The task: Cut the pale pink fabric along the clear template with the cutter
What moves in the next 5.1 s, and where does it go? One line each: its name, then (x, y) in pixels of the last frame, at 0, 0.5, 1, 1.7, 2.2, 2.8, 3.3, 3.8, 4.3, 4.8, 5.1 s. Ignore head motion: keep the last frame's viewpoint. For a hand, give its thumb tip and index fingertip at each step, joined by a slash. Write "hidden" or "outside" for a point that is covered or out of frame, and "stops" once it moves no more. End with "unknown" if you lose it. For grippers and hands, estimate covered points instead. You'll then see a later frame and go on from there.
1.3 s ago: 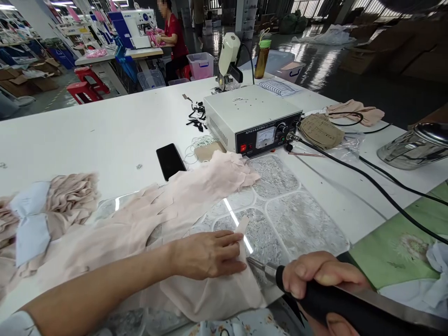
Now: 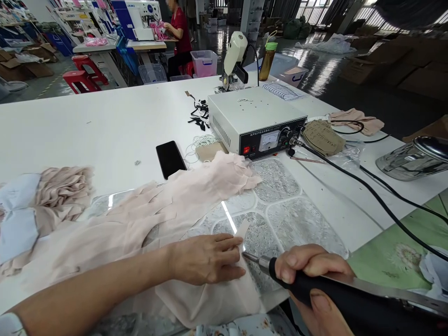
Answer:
black-handled electric cutter: (354, 301) (351, 286) (349, 282) (369, 287) (368, 295) (367, 305) stops
pale pink fabric piece: (216, 295) (216, 295) (216, 295) (216, 295) (227, 287) (202, 302) (151, 292) (127, 289) (115, 310) (104, 309) (84, 286)
left hand: (235, 273)/(240, 270) (235, 272)/(239, 270) (235, 273)/(239, 270) (226, 271)/(240, 265) (215, 299)/(207, 290) (188, 290)/(186, 294) (129, 288)/(143, 272) (103, 258)/(105, 259) outside outside/(85, 333) (44, 277)/(63, 270)
right hand: (317, 286)/(313, 279) (314, 269)/(310, 261) (315, 265)/(313, 258) (340, 268)/(337, 260) unknown

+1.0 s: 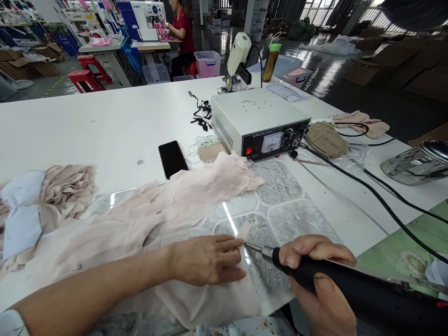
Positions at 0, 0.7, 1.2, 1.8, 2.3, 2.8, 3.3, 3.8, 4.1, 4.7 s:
black-handled electric cutter: (354, 288) (368, 288) (368, 291) stops
pale pink fabric piece: (216, 297) (216, 297) (227, 289) (203, 303) (151, 291) (128, 287) (116, 308) (106, 306) (87, 282) (120, 244)
left hand: (235, 275)/(240, 272) (227, 272)/(241, 267) (215, 301)/(207, 291) (188, 291)/(186, 295) (130, 288)/(143, 272) (104, 256)/(106, 257) outside (70, 334)/(85, 332) (45, 274)/(64, 268) (100, 246)/(106, 226)
right hand: (318, 269)/(316, 262) (343, 273)/(340, 265) unknown

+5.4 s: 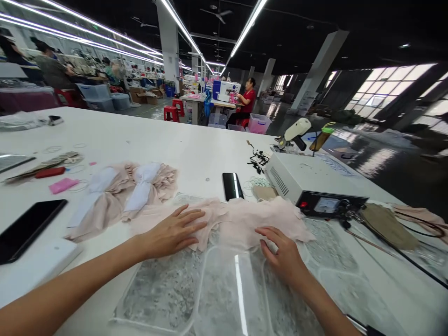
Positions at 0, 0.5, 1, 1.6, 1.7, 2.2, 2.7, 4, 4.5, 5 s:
black-handled electric cutter: (371, 330) (371, 330) (371, 330) (371, 330) (371, 330) (371, 330) (371, 330) (371, 330) (371, 330) outside
pale pink fabric piece: (249, 224) (267, 242) (252, 274) (243, 289) (246, 290) (249, 290) (251, 292) (247, 292) (244, 288) (244, 288)
left hand: (199, 240)/(210, 229) (231, 262)/(229, 270) (236, 287)/(246, 283) (245, 299)/(263, 283) (247, 301)/(266, 286) (253, 303)/(272, 290) (260, 311)/(279, 300) (274, 333)/(290, 303) (278, 325)/(294, 296) (279, 329)/(291, 298)
right hand: (264, 241)/(254, 232) (278, 268)/(265, 253) (279, 281)/(274, 262) (312, 292)/(309, 300) (309, 288)/(299, 284) (308, 295)/(300, 302) (321, 312)/(296, 286) (319, 322)/(293, 285) (330, 325)/(305, 291) outside

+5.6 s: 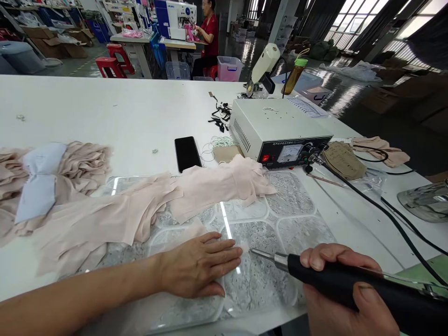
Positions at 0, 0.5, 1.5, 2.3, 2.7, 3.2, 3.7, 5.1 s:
black-handled electric cutter: (357, 287) (347, 280) (339, 270) (343, 278) (338, 281) (330, 279) (329, 278) (330, 293)
left hand: (227, 298)/(241, 264) (226, 298)/(241, 264) (226, 297)/(241, 263) (217, 302)/(235, 266) (214, 300)/(230, 266) stops
right hand: (357, 279)/(345, 264) (345, 272)/(334, 259) (329, 260)/(324, 253) (333, 266)/(328, 257) (330, 271)/(323, 257) (312, 267)/(307, 254) (309, 264)/(306, 254) (320, 281)/(312, 270)

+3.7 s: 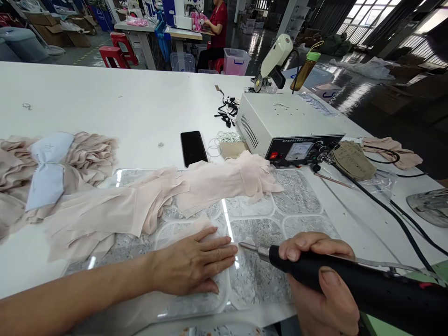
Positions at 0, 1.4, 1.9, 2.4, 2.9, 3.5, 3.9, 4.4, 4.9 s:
black-handled electric cutter: (344, 278) (345, 292) (358, 298) (360, 296) (372, 299) (372, 302) (371, 301) (376, 299) (384, 295)
left hand: (219, 292)/(237, 262) (219, 293)/(237, 263) (219, 293)/(239, 264) (211, 284)/(227, 262) (227, 282)/(244, 264) (227, 284)/(242, 264) (226, 284)/(242, 265) (216, 268)/(233, 257) (225, 259)/(235, 256)
right hand: (322, 263)/(319, 253) (334, 280)/(325, 269) (347, 285)/(337, 270) (338, 280)/(337, 266) (351, 282)/(348, 267) (351, 286)/(347, 270) (341, 279)/(336, 269) (343, 276)/(345, 263) (347, 266)/(350, 254)

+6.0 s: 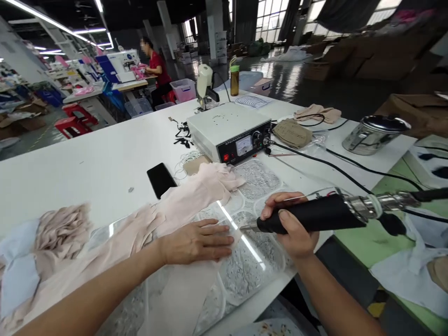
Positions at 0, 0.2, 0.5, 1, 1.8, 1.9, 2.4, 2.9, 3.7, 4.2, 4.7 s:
black-handled electric cutter: (316, 214) (321, 214) (315, 213) (311, 213) (315, 211) (314, 211) (302, 222) (290, 233) (285, 232) (279, 235) (275, 236)
left hand: (218, 257)/(231, 252) (217, 257)/(227, 252) (217, 259)/(221, 251) (218, 259)/(215, 254) (218, 261)/(219, 252) (218, 262)/(220, 251) (217, 262)/(222, 257) (217, 262)/(221, 258) (219, 261)/(223, 260) stops
right hand: (280, 209)/(278, 204) (281, 209)/(280, 203) (282, 209)/(279, 203) (282, 210)/(279, 201) (285, 207)/(282, 199) (286, 207)/(283, 199) (293, 215)/(287, 204) (283, 230)/(274, 217) (272, 228)/(268, 223) (268, 233)/(262, 224) (266, 234)/(260, 227)

